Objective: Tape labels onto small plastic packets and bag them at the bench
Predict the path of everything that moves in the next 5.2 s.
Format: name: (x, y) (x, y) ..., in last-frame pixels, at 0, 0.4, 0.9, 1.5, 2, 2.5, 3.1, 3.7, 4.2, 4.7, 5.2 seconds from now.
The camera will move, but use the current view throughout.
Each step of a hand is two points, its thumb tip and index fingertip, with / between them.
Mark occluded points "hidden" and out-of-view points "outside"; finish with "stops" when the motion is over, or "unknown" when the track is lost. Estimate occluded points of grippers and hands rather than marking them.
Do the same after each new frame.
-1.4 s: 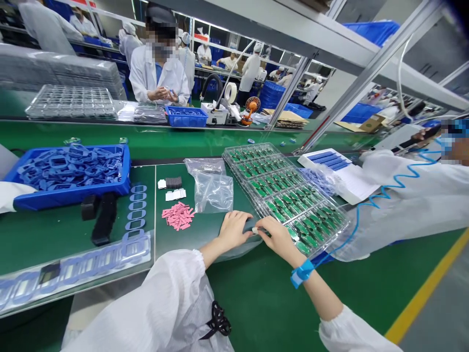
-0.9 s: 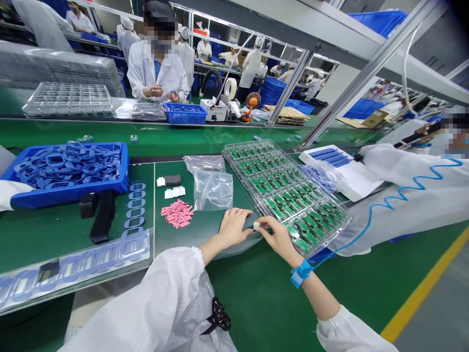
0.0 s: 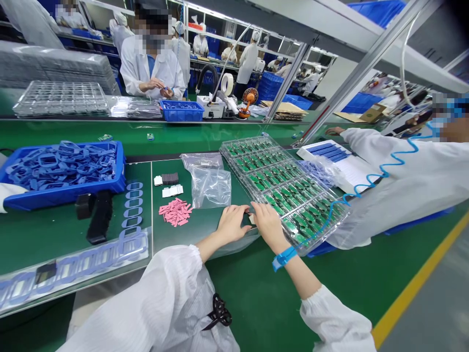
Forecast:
clear plastic bag with tape tabs: (240, 242) (242, 240) (243, 241) (245, 240) (243, 241) (244, 242) (255, 240) (255, 244) (247, 247) (239, 259) (228, 249)
small piece of masking tape: (252, 219) (255, 219) (254, 224) (255, 224) (254, 229) (256, 226) hidden hidden (254, 220) (254, 220) hidden
left hand: (250, 227)/(251, 210) (251, 227)/(250, 211) (250, 230)/(252, 227) (243, 232)/(255, 232) (240, 239)/(244, 243) (258, 227)/(256, 218) (253, 223)/(258, 215) (251, 224)/(256, 212) (234, 260)/(229, 260) (221, 261)/(233, 250) (214, 252)/(227, 236)
right hand: (255, 213)/(251, 203) (254, 214)/(261, 207) (256, 218)/(261, 210) (257, 218)/(263, 210) (252, 210)/(257, 206) (262, 231)/(261, 229) (263, 247)/(265, 252) (266, 251)/(268, 257) (264, 254)/(265, 259) (239, 249)/(231, 255) (240, 233)/(244, 217)

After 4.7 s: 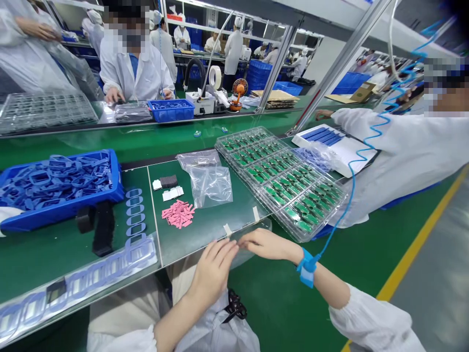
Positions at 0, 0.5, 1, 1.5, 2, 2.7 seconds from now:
clear plastic bag with tape tabs: (245, 252) (234, 244) stops
small batch of black and white parts: (169, 185) (169, 185) (169, 185) (169, 185) (174, 184) (179, 183)
left hand: (229, 257)/(239, 245) (221, 248)/(232, 232) (210, 268)/(214, 235) (164, 209)/(164, 192) (179, 180)/(170, 172) (181, 179)/(172, 171)
right hand: (245, 243)/(238, 250) (244, 227)/(246, 211) (213, 193)/(217, 172) (209, 201)/(205, 190) (212, 200)/(207, 192) (217, 196)/(209, 192)

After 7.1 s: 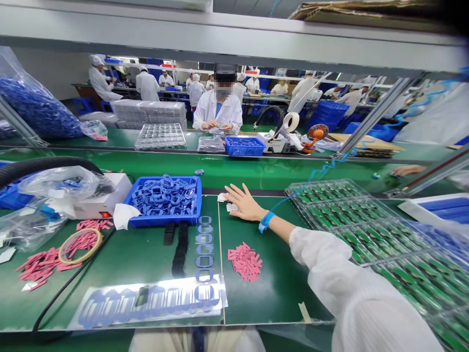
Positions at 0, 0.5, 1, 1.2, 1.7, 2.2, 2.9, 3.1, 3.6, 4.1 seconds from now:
small batch of black and white parts: (229, 200) (239, 203) stops
clear parts bag with white label: hidden hidden (272, 276) (266, 264) (258, 251) (252, 249) (250, 244) (251, 243) (249, 240) (250, 238)
large stack of black and white parts: hidden hidden (278, 343) (268, 307) (260, 284) (254, 278) (254, 270) (255, 266) (252, 255) (253, 249)
right hand: (230, 214)/(224, 195) (236, 285)/(227, 270) (363, 312)/(281, 290) (305, 324)/(287, 302) (285, 277)/(282, 283) (280, 293)/(274, 278) (289, 286)/(297, 305) (290, 286)/(300, 307) (280, 276)/(285, 287) (277, 277)/(286, 284)

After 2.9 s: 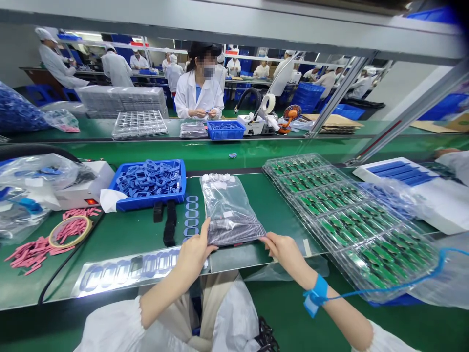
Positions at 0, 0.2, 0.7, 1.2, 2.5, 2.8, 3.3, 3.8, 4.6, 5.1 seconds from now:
clear parts bag with white label: (230, 212) (231, 211) (229, 209) (230, 208) (231, 210) (229, 210) (229, 209) (226, 209) (227, 205) (226, 201)
large stack of black and white parts: (233, 231) (234, 227) (231, 220) (232, 214) (229, 212) (227, 209) (227, 209) (226, 210) (229, 205) (227, 201)
left hand: (212, 246)/(208, 220) (210, 239)/(209, 220) (211, 237)/(209, 214) (208, 233)/(209, 213) (210, 206)/(201, 205) (217, 214)/(208, 205) (221, 230)/(206, 204) (220, 231)/(207, 214) (215, 220)/(207, 223) (215, 218)/(209, 222)
right hand: (260, 238)/(267, 250) (261, 236)/(269, 251) (253, 231)/(258, 239) (251, 232)/(258, 237) (255, 209)/(257, 208) (238, 210)/(241, 206) (246, 214)/(250, 210) (250, 233)/(245, 226) (239, 224)/(248, 224) (244, 222)/(242, 225)

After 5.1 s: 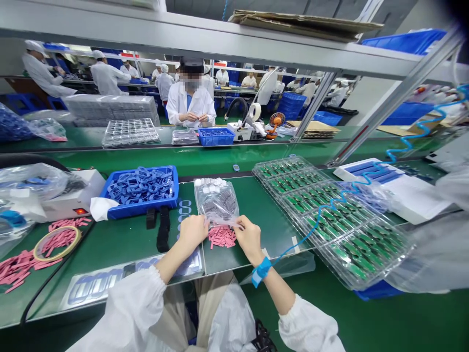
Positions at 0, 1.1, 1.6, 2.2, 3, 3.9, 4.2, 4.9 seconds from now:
clear parts bag with white label: (218, 204) (218, 207) (217, 210) (218, 209) (221, 214) (222, 224) (223, 226) (225, 232)
left hand: (207, 222)/(202, 226) (213, 226)/(219, 226) (212, 234)/(218, 231) (221, 213)/(228, 218) (225, 208)/(234, 209) (224, 207)/(232, 207) (226, 209)/(233, 208) (217, 212)/(224, 211)
right hand: (235, 224)/(234, 227) (245, 224)/(246, 217) (232, 232)/(224, 225) (232, 223)/(226, 221) (231, 235)/(225, 234) (238, 236)/(229, 236) (239, 241)/(228, 241) (243, 238)/(233, 238)

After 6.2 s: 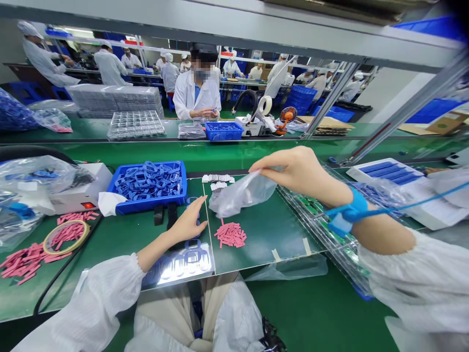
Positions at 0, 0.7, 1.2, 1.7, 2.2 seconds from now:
clear parts bag with white label: (243, 194) (271, 146) (266, 211) (291, 306) outside
left hand: (207, 222)/(208, 197) (225, 183)/(225, 177) (229, 201)/(211, 208) (268, 313)/(262, 266) outside
right hand: (256, 170)/(251, 172) (315, 99)/(307, 105) (311, 163)/(315, 163) (334, 232)/(321, 220) outside/(318, 345)

